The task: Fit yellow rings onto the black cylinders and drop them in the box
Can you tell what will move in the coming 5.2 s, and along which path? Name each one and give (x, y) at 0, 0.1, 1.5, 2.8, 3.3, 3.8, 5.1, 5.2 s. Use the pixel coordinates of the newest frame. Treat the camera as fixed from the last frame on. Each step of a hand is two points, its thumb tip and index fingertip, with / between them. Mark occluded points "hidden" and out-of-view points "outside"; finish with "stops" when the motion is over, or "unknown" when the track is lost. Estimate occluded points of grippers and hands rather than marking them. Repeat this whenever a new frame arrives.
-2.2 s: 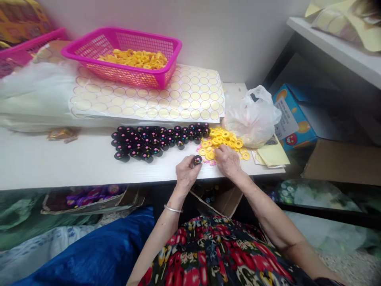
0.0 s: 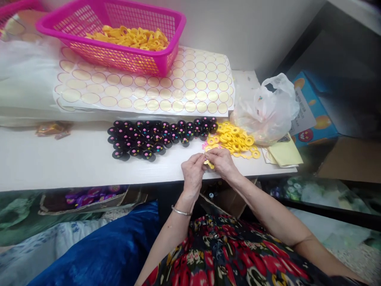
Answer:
yellow ring: (208, 163) (208, 161) (220, 184) (210, 195) hidden hidden hidden hidden
black cylinder: hidden hidden hidden hidden (187, 140) (188, 144) (200, 157) (201, 156)
left hand: (206, 155)/(206, 154) (206, 154)/(206, 153) (219, 188)/(225, 184) (184, 159)/(182, 154) (193, 142)/(189, 142) (194, 146)/(190, 143) (198, 153)/(201, 153) (198, 153)/(202, 153)
right hand: (205, 153)/(205, 158) (205, 153)/(205, 157) (221, 191)/(213, 175) (208, 203)/(203, 192) unknown

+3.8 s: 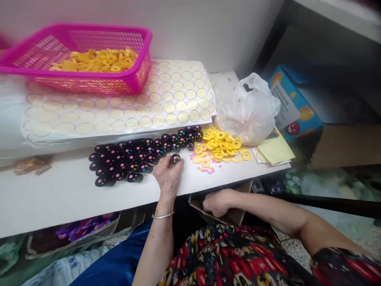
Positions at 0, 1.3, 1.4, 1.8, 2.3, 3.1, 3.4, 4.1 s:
black cylinder: (175, 160) (187, 172) (188, 171) (187, 172) (188, 176) (187, 177) stops
left hand: (181, 160)/(177, 158) (184, 169)/(189, 167) (183, 169)/(189, 167) (185, 169)/(189, 168) (186, 169)/(188, 169) (185, 166)/(187, 167) (185, 164)/(186, 166) (198, 181)/(192, 172)
right hand: (210, 215)/(211, 216) (187, 171)/(183, 166) (188, 170)/(183, 165) (187, 172)/(182, 165) (191, 168)/(195, 171) (186, 166)/(191, 173) (187, 166)/(190, 173) unknown

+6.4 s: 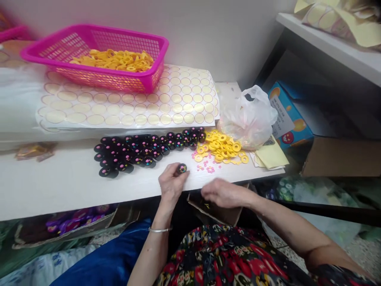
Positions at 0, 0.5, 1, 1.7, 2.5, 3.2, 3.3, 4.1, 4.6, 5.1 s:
yellow ring: hidden hidden (186, 170) (187, 167) (187, 168) (187, 175) (191, 179) (209, 193) (207, 196) hidden
right hand: (210, 196)/(207, 200) (197, 160)/(199, 161) (186, 165)/(190, 168) (187, 171)/(190, 171) (187, 164)/(187, 164) (197, 181)/(193, 169) (199, 191)/(190, 174) (203, 205)/(195, 194) (201, 199)/(202, 195) unknown

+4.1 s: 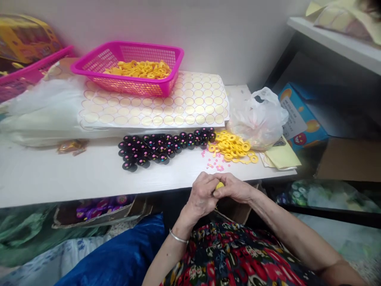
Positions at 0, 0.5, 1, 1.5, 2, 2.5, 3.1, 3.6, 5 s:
yellow ring: (219, 187) (216, 194) hidden hidden hidden hidden hidden hidden hidden
black cylinder: hidden hidden (200, 146) (193, 162) stops
left hand: (221, 190)/(222, 190) (200, 154)/(199, 153) (203, 147)/(198, 154) (196, 166)/(193, 166) (197, 167)/(195, 164) (193, 168)/(194, 169) (198, 168)/(200, 173) (198, 169)/(190, 160) (199, 166)/(196, 164)
right hand: (214, 196)/(206, 187) (210, 196)/(212, 192) unknown

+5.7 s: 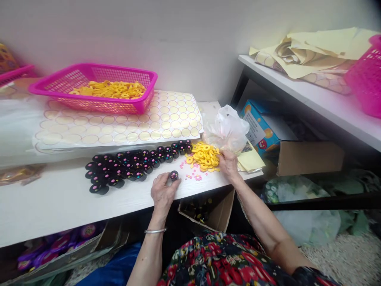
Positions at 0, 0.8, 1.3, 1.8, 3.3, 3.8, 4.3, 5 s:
black cylinder: (173, 176) (172, 176) (173, 179) (175, 181) hidden (199, 210) hidden hidden
yellow ring: (220, 155) (178, 183) (174, 175) (175, 178) (198, 199) (202, 209) hidden hidden
black cylinder: hidden hidden hidden hidden hidden hidden (170, 159) (176, 175)
left hand: (179, 179)/(172, 174) (175, 181)/(174, 180) (168, 173)/(170, 176) (173, 173)/(174, 178) (203, 208)/(205, 200) (176, 172)/(176, 170) (173, 160)/(170, 165) (181, 181)/(175, 171)
right hand: (220, 155)/(219, 155) (178, 186)/(174, 180) (172, 179)/(175, 179) (174, 170)/(175, 176) (201, 210)/(192, 201) (204, 220)/(199, 212) unknown

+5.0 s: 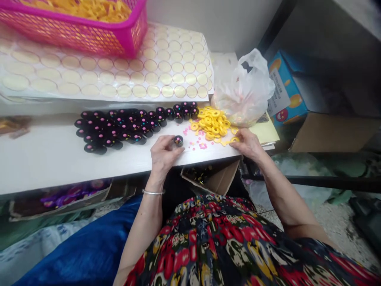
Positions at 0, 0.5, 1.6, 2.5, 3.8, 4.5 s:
black cylinder: (178, 141) (179, 142) (175, 143) (177, 146) (188, 161) hidden
yellow ring: (234, 141) (203, 148) (179, 139) (176, 142) (192, 159) (203, 172)
left hand: (184, 148)/(177, 137) (194, 150)/(196, 150) (170, 134)/(168, 136) (174, 134)/(174, 143) (197, 168)/(197, 155) (209, 180)/(209, 171)
right hand: (232, 143)/(237, 138) (209, 148)/(212, 153) (177, 145)/(180, 142) (175, 137)/(175, 139) (192, 152)/(193, 149) (204, 182)/(195, 172)

